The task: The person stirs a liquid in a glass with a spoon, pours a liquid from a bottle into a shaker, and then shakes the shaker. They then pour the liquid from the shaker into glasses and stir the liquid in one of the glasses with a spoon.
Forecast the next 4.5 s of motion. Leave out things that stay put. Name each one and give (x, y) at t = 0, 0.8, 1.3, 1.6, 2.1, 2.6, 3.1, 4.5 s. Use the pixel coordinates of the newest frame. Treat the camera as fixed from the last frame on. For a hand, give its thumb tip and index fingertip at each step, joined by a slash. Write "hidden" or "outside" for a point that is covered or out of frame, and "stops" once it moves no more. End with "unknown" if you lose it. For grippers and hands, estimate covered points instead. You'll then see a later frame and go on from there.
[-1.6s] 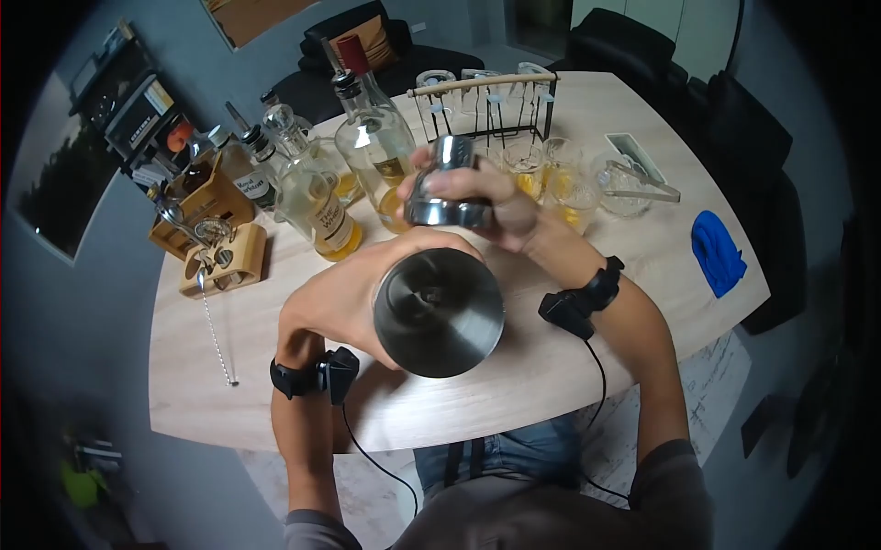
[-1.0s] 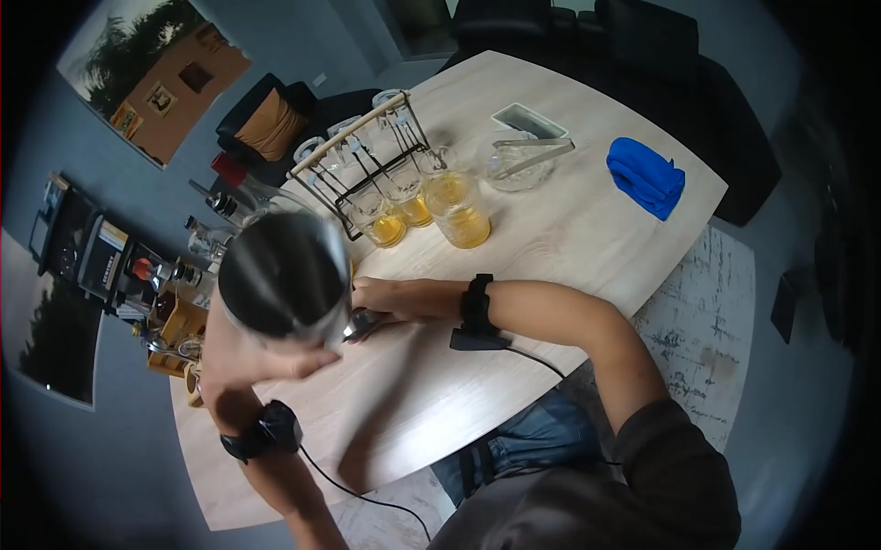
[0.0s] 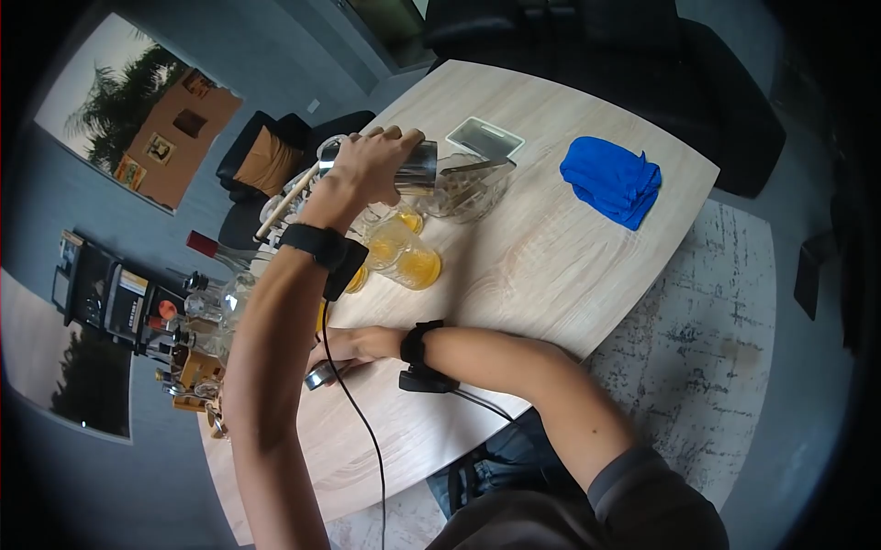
steel cocktail shaker cup: (385, 162) (383, 154) (283, 204) (243, 340) (291, 385) (323, 366) (329, 373) (323, 383)
domed steel shaker lid: (324, 367) (323, 366) (309, 364) (310, 370) (277, 334) (219, 350) (235, 374) (238, 394)
left hand: (389, 200)/(414, 138) (388, 189)/(412, 128) (314, 255)/(264, 184) (262, 372)/(236, 317) (289, 449)/(275, 368) (320, 423)/(316, 348) (319, 407)/(320, 342) (324, 420)/(320, 367)
right hand: (296, 371)/(307, 371) (296, 370)/(303, 368) (295, 374)/(301, 368) (305, 370)/(307, 366) (292, 351)/(294, 338) (220, 361)/(211, 310) (259, 393)/(245, 349) (258, 409)/(246, 363)

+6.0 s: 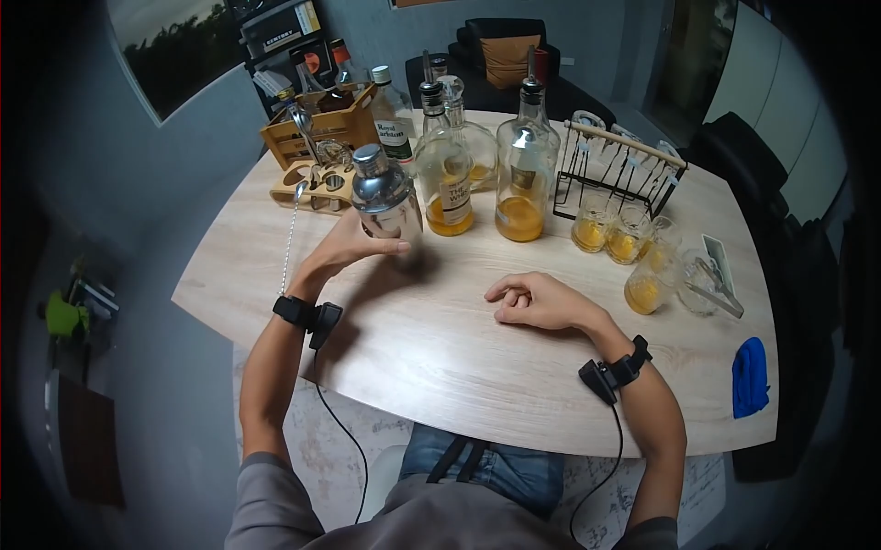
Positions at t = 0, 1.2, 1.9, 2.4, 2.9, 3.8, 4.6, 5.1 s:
long twisted metal bar spoon: (289, 243) (289, 243) (293, 226) (286, 222) (216, 209) (645, 82) (707, 166) (644, 229)
patterned glass tumbler with amber drink: (651, 279) (651, 279) (650, 281) (640, 285) (583, 305) (562, 307) stops
left hand: (406, 250)/(401, 215) (355, 267)/(349, 234) (293, 249)/(277, 245) (287, 245)/(287, 251) (225, 218)/(231, 203) (671, 118)/(678, 127) (617, 273)/(631, 258) (522, 349)/(549, 246)
right hand: (501, 317)/(493, 302) (568, 271)/(570, 241) (644, 278)/(680, 245) (631, 284)/(664, 249) (566, 314)/(604, 260) (697, 202)/(684, 145) (753, 165)/(716, 158) (654, 206)/(638, 226)

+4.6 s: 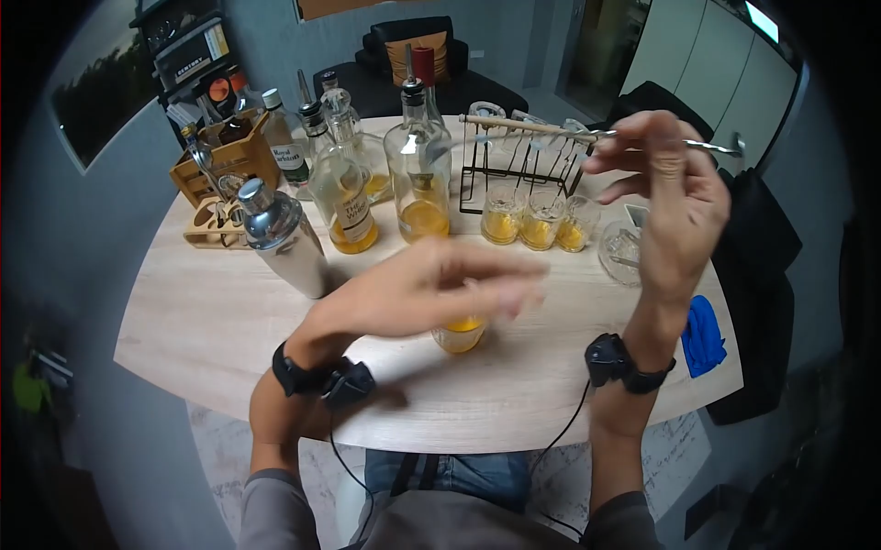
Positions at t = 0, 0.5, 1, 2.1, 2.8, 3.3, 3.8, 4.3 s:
long twisted metal bar spoon: (592, 137) (520, 232) (471, 248) (464, 244) (470, 260) (460, 258) (464, 255) (451, 254)
patterned glass tumbler with amber drink: (460, 327) (460, 327) (455, 306) stops
left hand: (504, 276)/(529, 253) (435, 361)/(448, 249) (450, 344)/(471, 278) (455, 347)/(468, 285) (453, 347)/(469, 284) (453, 348)/(465, 290) stops
right hand: (661, 125)/(614, 126) (542, 193)/(530, 218) (466, 249)/(489, 257) (462, 237)/(481, 260) (474, 264)/(491, 273) (458, 260)/(482, 274) (459, 252)/(483, 269) (448, 258)/(467, 270)

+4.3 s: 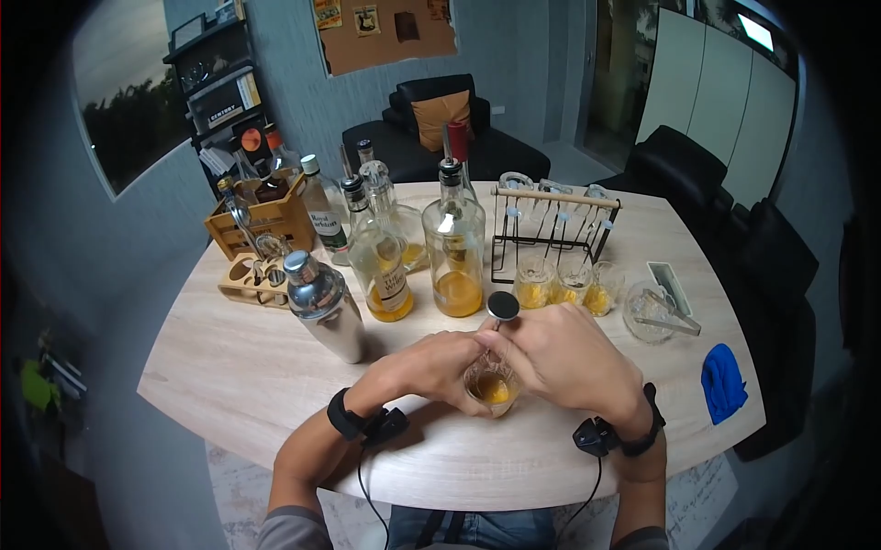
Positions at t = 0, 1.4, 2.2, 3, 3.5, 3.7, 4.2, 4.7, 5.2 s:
long twisted metal bar spoon: (494, 340) (484, 354) (487, 366) (499, 344) (492, 341) (502, 337) (481, 359) (493, 354) (504, 336)
right hand: (489, 340)/(504, 347) (476, 358)/(499, 362) (479, 371)/(494, 375) (500, 342)/(516, 349) (486, 339)/(502, 346) (503, 334)/(513, 343) (469, 363)/(491, 366) (487, 352)/(504, 357) (501, 332)/(514, 341)

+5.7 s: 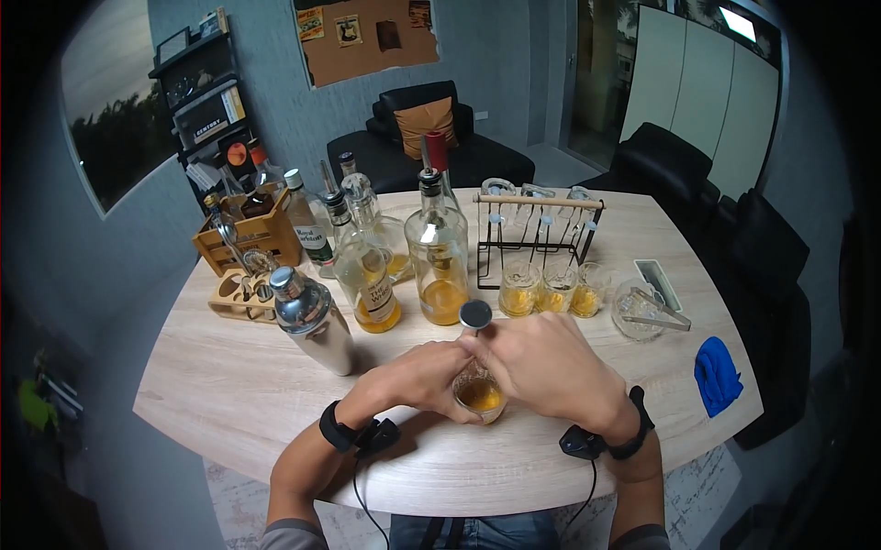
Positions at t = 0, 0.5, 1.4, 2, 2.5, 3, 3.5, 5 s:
long twisted metal bar spoon: (476, 348) (467, 367) (480, 342) (472, 351) (467, 373) (479, 358) (480, 352) (482, 351)
right hand: (469, 350)/(485, 352) (457, 371)/(481, 373) (473, 339)/(487, 344) (460, 357)/(483, 362) (458, 374)/(482, 375) (476, 356)/(497, 361) (476, 350)/(494, 355) (481, 357)/(486, 348)

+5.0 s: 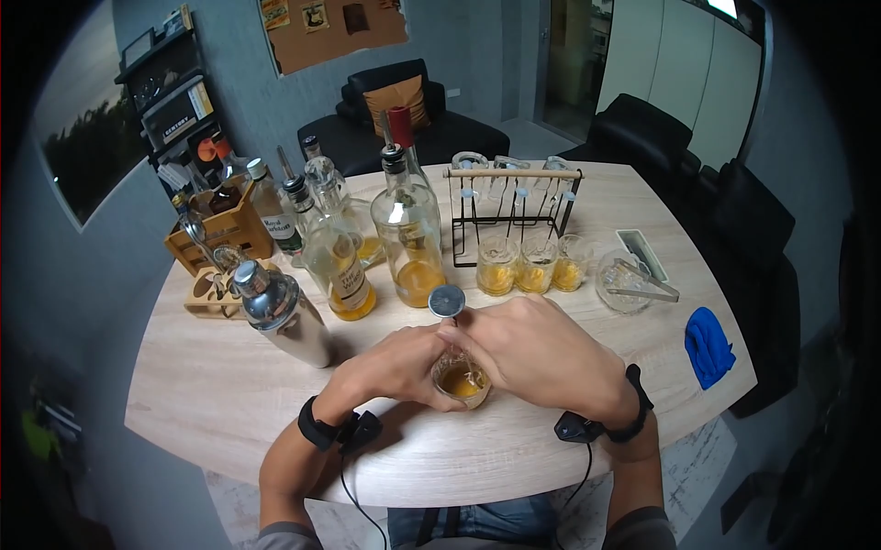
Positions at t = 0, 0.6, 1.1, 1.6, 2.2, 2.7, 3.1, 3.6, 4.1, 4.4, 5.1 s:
long twisted metal bar spoon: (457, 335) (450, 349) (447, 346) (434, 355) (432, 362) (429, 373) (451, 350) (444, 342) (434, 350) (441, 359) (435, 372)
right hand: (456, 342)/(461, 331) (465, 362)/(458, 343) (444, 352)/(451, 343) (436, 367)/(435, 342) (437, 373)/(425, 347) (429, 388)/(431, 359) (461, 362)/(458, 342) (448, 354)/(446, 332) (427, 365)/(433, 342) (445, 364)/(454, 352) (447, 381)/(443, 357)

